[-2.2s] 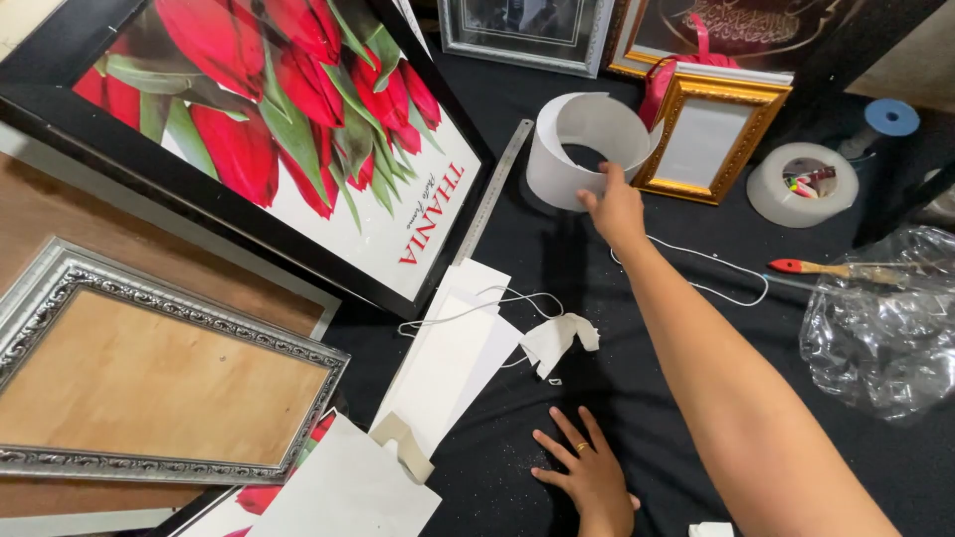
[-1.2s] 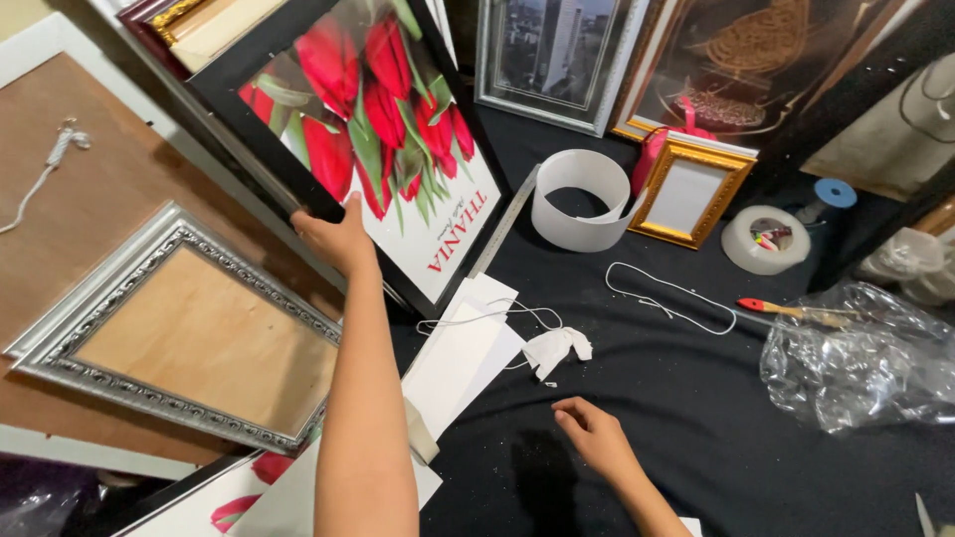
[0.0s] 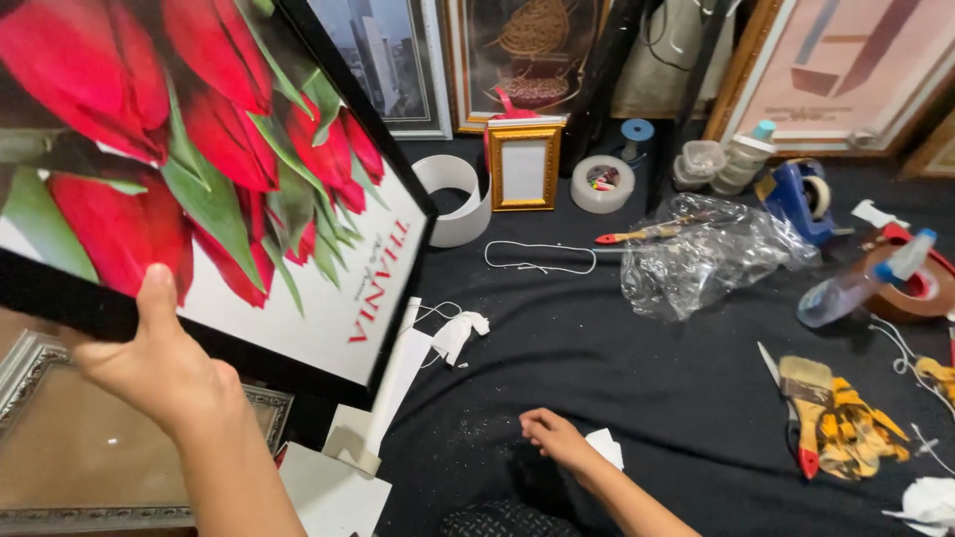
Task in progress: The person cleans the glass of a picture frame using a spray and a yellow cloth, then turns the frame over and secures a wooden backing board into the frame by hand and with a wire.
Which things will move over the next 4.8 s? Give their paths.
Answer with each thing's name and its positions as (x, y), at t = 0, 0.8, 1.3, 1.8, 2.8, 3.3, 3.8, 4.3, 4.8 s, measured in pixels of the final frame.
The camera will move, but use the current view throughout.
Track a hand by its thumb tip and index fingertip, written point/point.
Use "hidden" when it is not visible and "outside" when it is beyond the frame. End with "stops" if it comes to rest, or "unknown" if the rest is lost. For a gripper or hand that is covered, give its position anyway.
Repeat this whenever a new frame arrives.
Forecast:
black picture frame with red tulip print: (209, 179) (611, 390) (630, 397) (622, 393) stops
clear spray bottle with blue nozzle: (854, 286) (854, 286) (854, 286) (854, 286) (854, 286) (846, 290) (787, 490) (784, 454) (881, 312)
yellow cloth with black stripes: (861, 433) (861, 433) (861, 433) (861, 433) (894, 435) (860, 422) stops
left hand: (158, 268)/(96, 276) (537, 420)/(528, 417) (545, 442)/(560, 440) (540, 443)/(549, 458) (553, 448)/(553, 468) (557, 445)/(561, 471) stops
right hand: (528, 425)/(520, 424) (780, 433)/(783, 457) (777, 425)/(760, 442) (764, 426)/(774, 428) (833, 385)/(830, 374) (869, 261)/(905, 260) (733, 409)/(734, 419) (752, 379)/(751, 360) (874, 319)/(933, 312)

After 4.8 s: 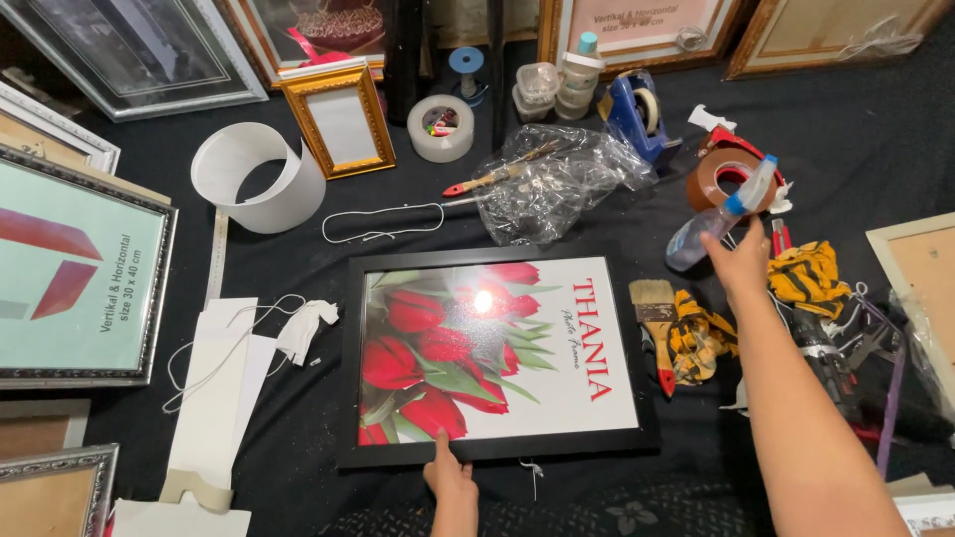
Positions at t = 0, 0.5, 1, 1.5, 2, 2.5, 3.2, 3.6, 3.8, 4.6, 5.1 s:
yellow cloth with black stripes: (700, 337) (700, 335) (677, 335) (436, 362) (588, 343) (509, 389) (415, 342) (425, 348) (406, 327) (478, 287) (397, 292)
left hand: (439, 429)/(444, 446) (441, 434)/(444, 446) (433, 438)/(445, 449) (434, 439)/(452, 442) (422, 444)/(445, 445) (420, 445)/(443, 442) (419, 443)/(437, 443) (426, 449)/(448, 449) (425, 448)/(446, 450) (427, 454)/(451, 458) (434, 452)/(449, 447)
right hand: (704, 234)/(755, 215) (749, 321)/(735, 314) (716, 323)/(700, 313) (415, 382)/(399, 362) (580, 362)/(579, 333) (524, 406)/(510, 393) (416, 358)/(411, 354) (413, 358)/(412, 367) (425, 339)/(405, 328) (490, 296)/(483, 275) (391, 299)/(379, 284)

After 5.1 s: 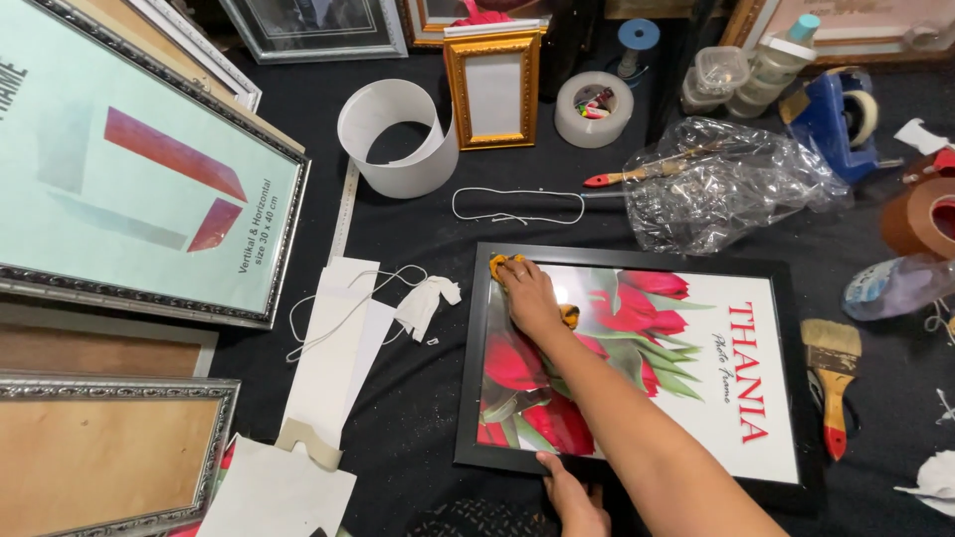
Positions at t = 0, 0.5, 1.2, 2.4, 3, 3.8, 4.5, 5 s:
yellow cloth with black stripes: (522, 280) (511, 321) (601, 275) (694, 326) (707, 330) (642, 306) (719, 307) (713, 302)
left hand: (538, 456)/(548, 452) (539, 453)/(547, 453) (531, 450)/(544, 453) (529, 448)/(552, 456) (525, 444)/(548, 453) (535, 441)/(545, 452) (560, 449)/(557, 459) (478, 375)/(453, 367)
right hand: (509, 286)/(499, 267) (520, 323)/(505, 318) (618, 299)/(600, 277) (702, 358)/(692, 334) (723, 369)/(705, 336) (648, 335)/(635, 306) (720, 338)/(717, 310) (710, 331)/(710, 306)

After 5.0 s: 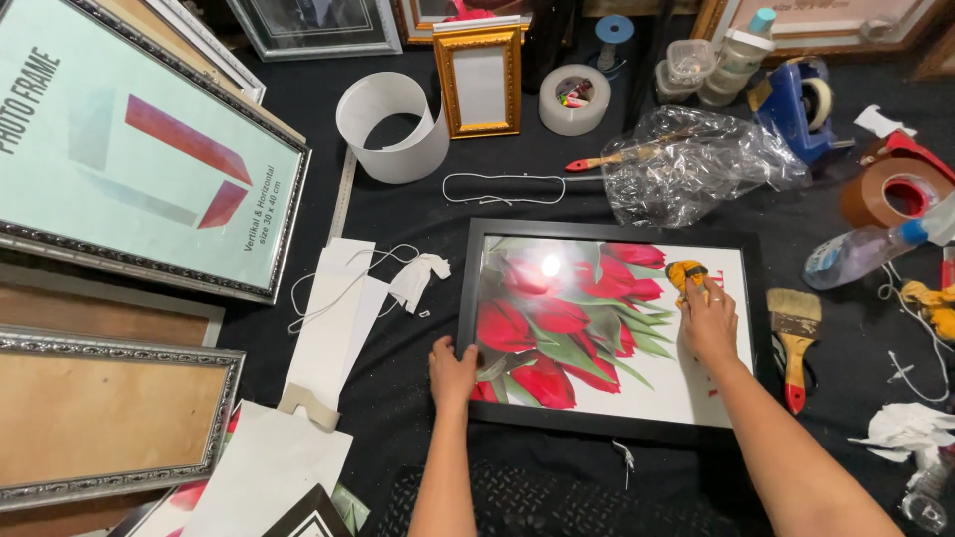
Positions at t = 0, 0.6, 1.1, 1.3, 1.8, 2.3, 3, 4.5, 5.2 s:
yellow cloth with black stripes: (688, 277) (687, 277) (587, 302) (493, 361) (607, 380) (594, 394) stops
wide paintbrush with yellow and red handle: (794, 336) (794, 336) (794, 336) (794, 336) (794, 336) (794, 336) (794, 336) (825, 339) (846, 360)
left hand: (471, 345)/(448, 339) (485, 351)/(468, 354) (488, 365)/(474, 356) (478, 361)/(457, 356) (486, 361)/(467, 357) (484, 366)/(463, 358) (479, 367)/(460, 356) (485, 390)/(451, 387) (471, 371)/(447, 375)
right hand: (686, 304)/(687, 281) (688, 303)/(689, 279) (590, 334)/(585, 306) (490, 392)/(485, 379) (620, 398)/(609, 383) (605, 408)/(596, 401) (615, 408)/(613, 375) (760, 403)/(791, 401) (756, 408)/(759, 403)

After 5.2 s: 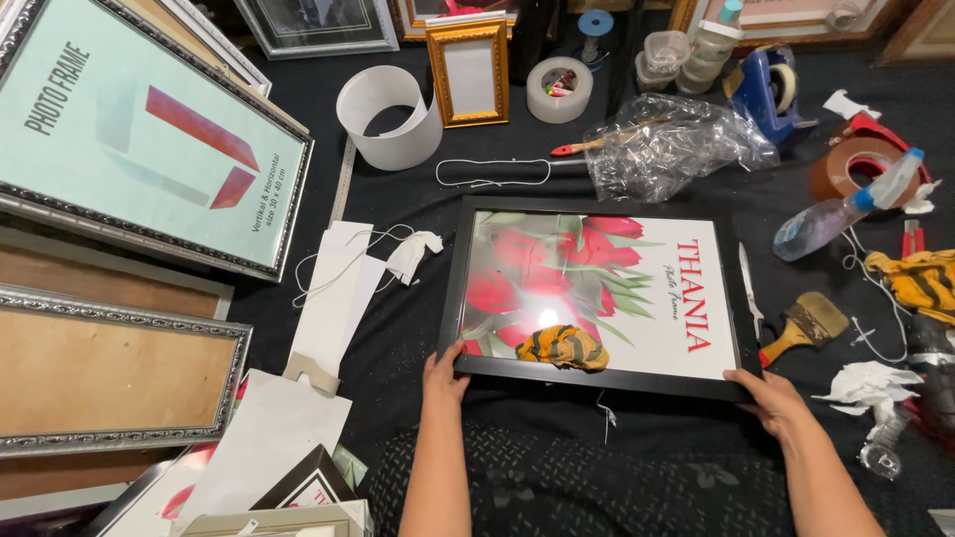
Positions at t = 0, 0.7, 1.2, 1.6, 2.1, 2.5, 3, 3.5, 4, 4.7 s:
black picture frame with red tulip print: (597, 294) (594, 295) (591, 294) (592, 294) (596, 292) (601, 295) (607, 294) (628, 302) (653, 275) (650, 239)
yellow cloth with black stripes: (563, 348) (563, 348) (536, 347) (632, 285) (662, 279) (662, 279) (662, 279) (662, 279) (662, 279) hidden
left hand: (460, 341)/(438, 348) (528, 353)/(515, 374) (534, 354)/(509, 379) (533, 355)/(515, 375) (541, 350)/(522, 372) (539, 350)/(523, 374) (592, 406)/(585, 390) (611, 345)/(614, 357) (621, 293)/(640, 264) (629, 232)/(631, 214)
right hand: (726, 371)/(730, 368) (720, 373)/(730, 371) (550, 361)/(543, 325) (609, 335)/(621, 321) (600, 361)/(598, 375) (639, 348)/(624, 355) (648, 347)/(639, 339) (675, 347)/(664, 340) (744, 308)/(705, 292) (732, 236)/(747, 224)

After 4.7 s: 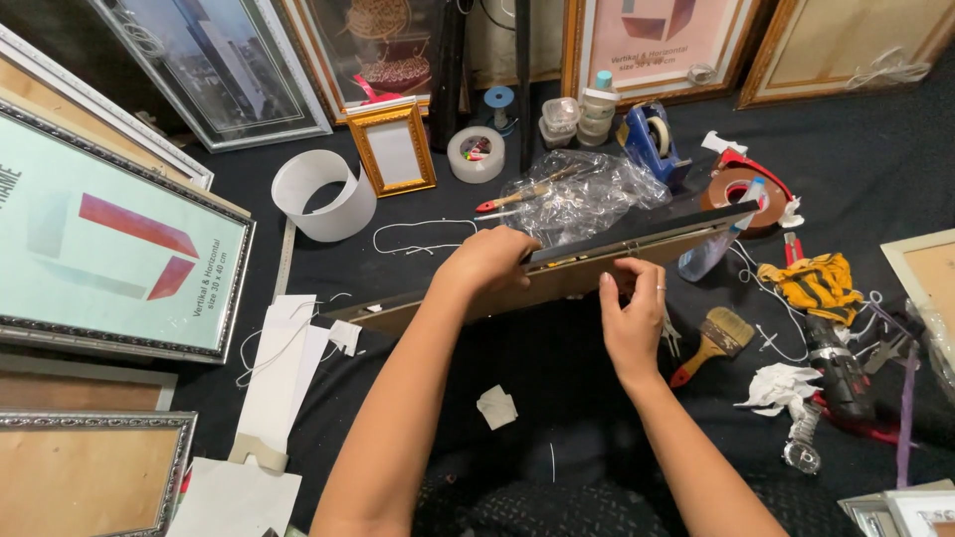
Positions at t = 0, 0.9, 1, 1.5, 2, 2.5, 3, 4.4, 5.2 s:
black picture frame with red tulip print: (545, 286) (520, 308) (519, 310) (518, 315) (513, 318) (518, 316) (520, 316) (522, 330) (531, 326)
left hand: (525, 283)/(527, 266) (524, 278)/(524, 267) (525, 278)/(529, 263) (521, 294)/(525, 263) (436, 325)/(435, 304) (439, 316)/(445, 309) (440, 313)/(452, 301) (386, 368)/(359, 307) (464, 338)/(448, 336)
right hand: (610, 276)/(620, 264) (570, 266)/(573, 259) (572, 267)/(577, 257) (551, 290)/(555, 243) (551, 287)/(553, 247) (502, 298)/(505, 265) (481, 319)/(478, 296) (476, 324)/(484, 316) (501, 335)/(498, 325)

